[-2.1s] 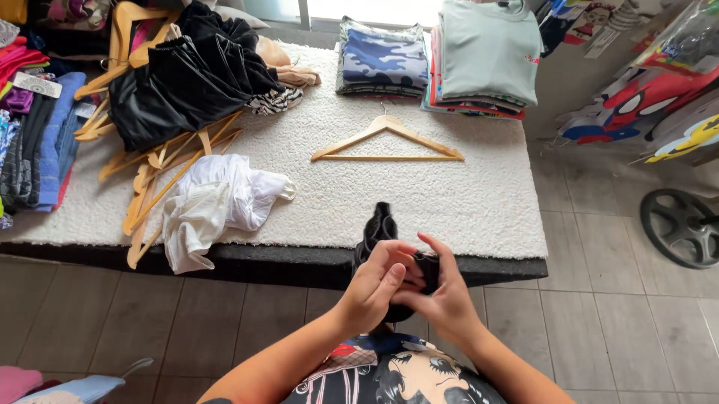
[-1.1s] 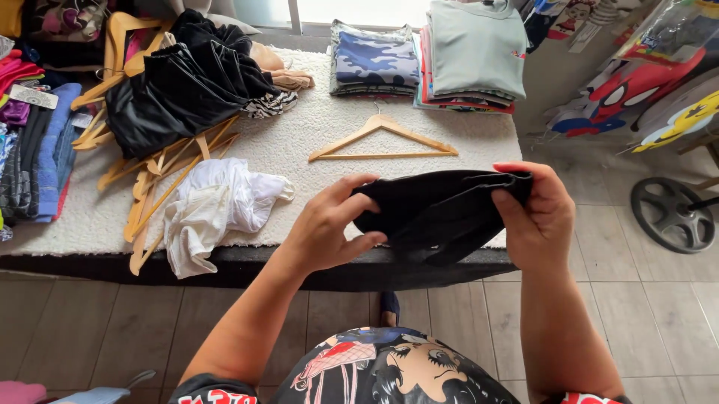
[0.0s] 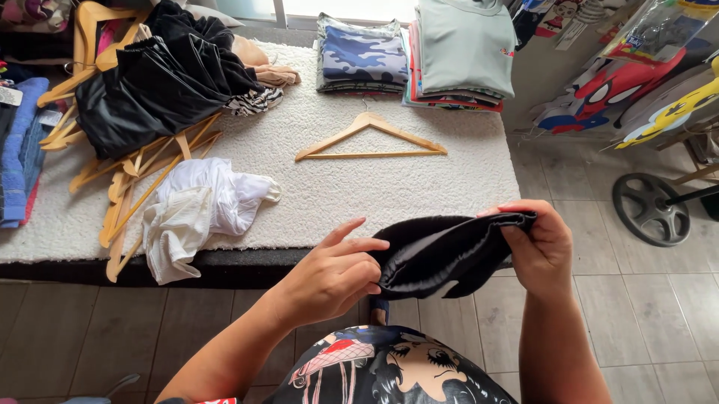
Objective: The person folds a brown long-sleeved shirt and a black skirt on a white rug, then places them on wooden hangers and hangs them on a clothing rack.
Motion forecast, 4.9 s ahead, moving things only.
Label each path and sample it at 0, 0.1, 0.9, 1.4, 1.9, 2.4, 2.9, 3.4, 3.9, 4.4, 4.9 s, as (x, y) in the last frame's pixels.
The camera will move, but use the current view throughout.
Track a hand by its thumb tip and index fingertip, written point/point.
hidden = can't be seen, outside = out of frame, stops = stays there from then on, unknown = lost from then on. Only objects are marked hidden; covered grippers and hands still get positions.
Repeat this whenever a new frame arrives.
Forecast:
black skirt: (438, 256) (443, 260) (444, 270) (438, 273) (435, 281) (424, 241) (423, 308) (448, 281) (421, 166) (379, 161) (375, 179)
left hand: (388, 289)/(375, 281) (390, 291)/(380, 279) (379, 264)/(382, 266) (381, 267)/(386, 248) (384, 288)/(375, 269) (372, 240)/(349, 226) (373, 362)/(395, 335) (386, 297)/(410, 291) (361, 131)/(354, 144) (345, 101)/(344, 99) (338, 150)/(347, 143)
right hand: (498, 224)/(498, 211) (501, 230)/(500, 219) (509, 263)/(508, 254) (494, 270)/(488, 262) (496, 272)/(491, 265) (502, 221)/(503, 208) (527, 363)/(492, 347) (525, 283)/(504, 284) (480, 145)/(477, 140) (415, 110)/(409, 105) (407, 143)/(395, 133)

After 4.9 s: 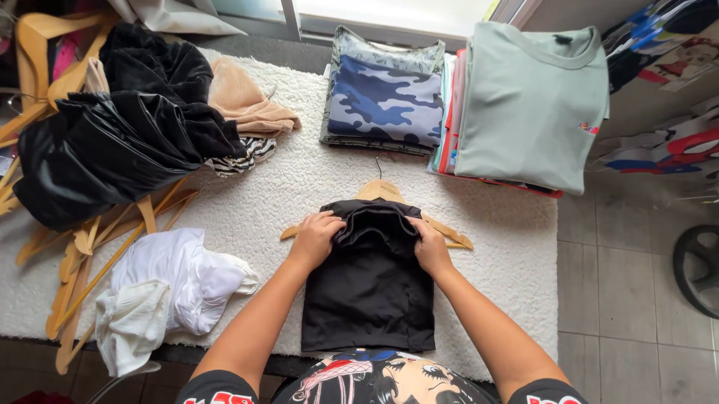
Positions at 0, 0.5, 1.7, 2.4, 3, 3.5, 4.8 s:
black skirt: (371, 281) (369, 280) (371, 287) (368, 265) (372, 260) (375, 248) (374, 242)
wooden hanger: (379, 192) (381, 193) (384, 255) (382, 249) (385, 189) stops
left hand: (332, 234)/(344, 225) (367, 193)/(355, 186) (369, 249)/(365, 244) (357, 252)/(352, 205) (344, 200)/(336, 198) (350, 165)/(343, 159) (342, 217)/(329, 190)
right hand: (419, 234)/(406, 221) (401, 244)/(388, 224) (405, 225)/(435, 200) (388, 247)/(408, 214) (431, 194)/(436, 191) (419, 161)/(420, 159) (401, 205)/(406, 187)

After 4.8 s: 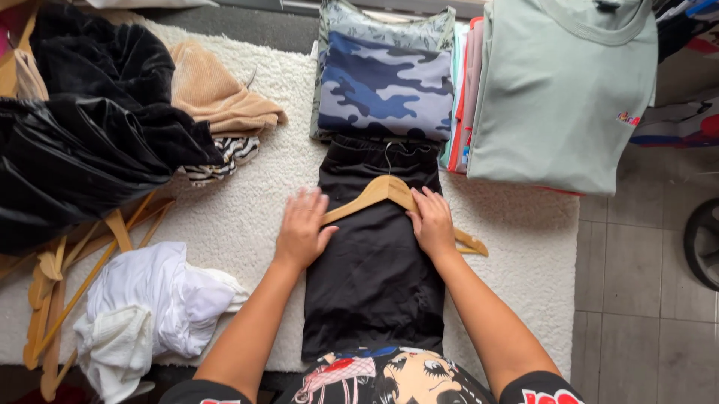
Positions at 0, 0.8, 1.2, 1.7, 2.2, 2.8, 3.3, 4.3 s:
black skirt: (376, 256) (381, 286) (400, 305) outside (342, 380) outside outside outside
wooden hanger: (386, 190) (394, 250) (406, 301) outside outside outside outside outside
left hand: (340, 227)/(325, 197) (384, 264)/(381, 260) (394, 332)/(391, 324) outside outside outside outside outside
right hand: (406, 210)/(412, 189) (445, 288)/(474, 275) (426, 315)/(438, 300) (463, 310)/(454, 306) (391, 321)/(396, 320) outside outside unknown

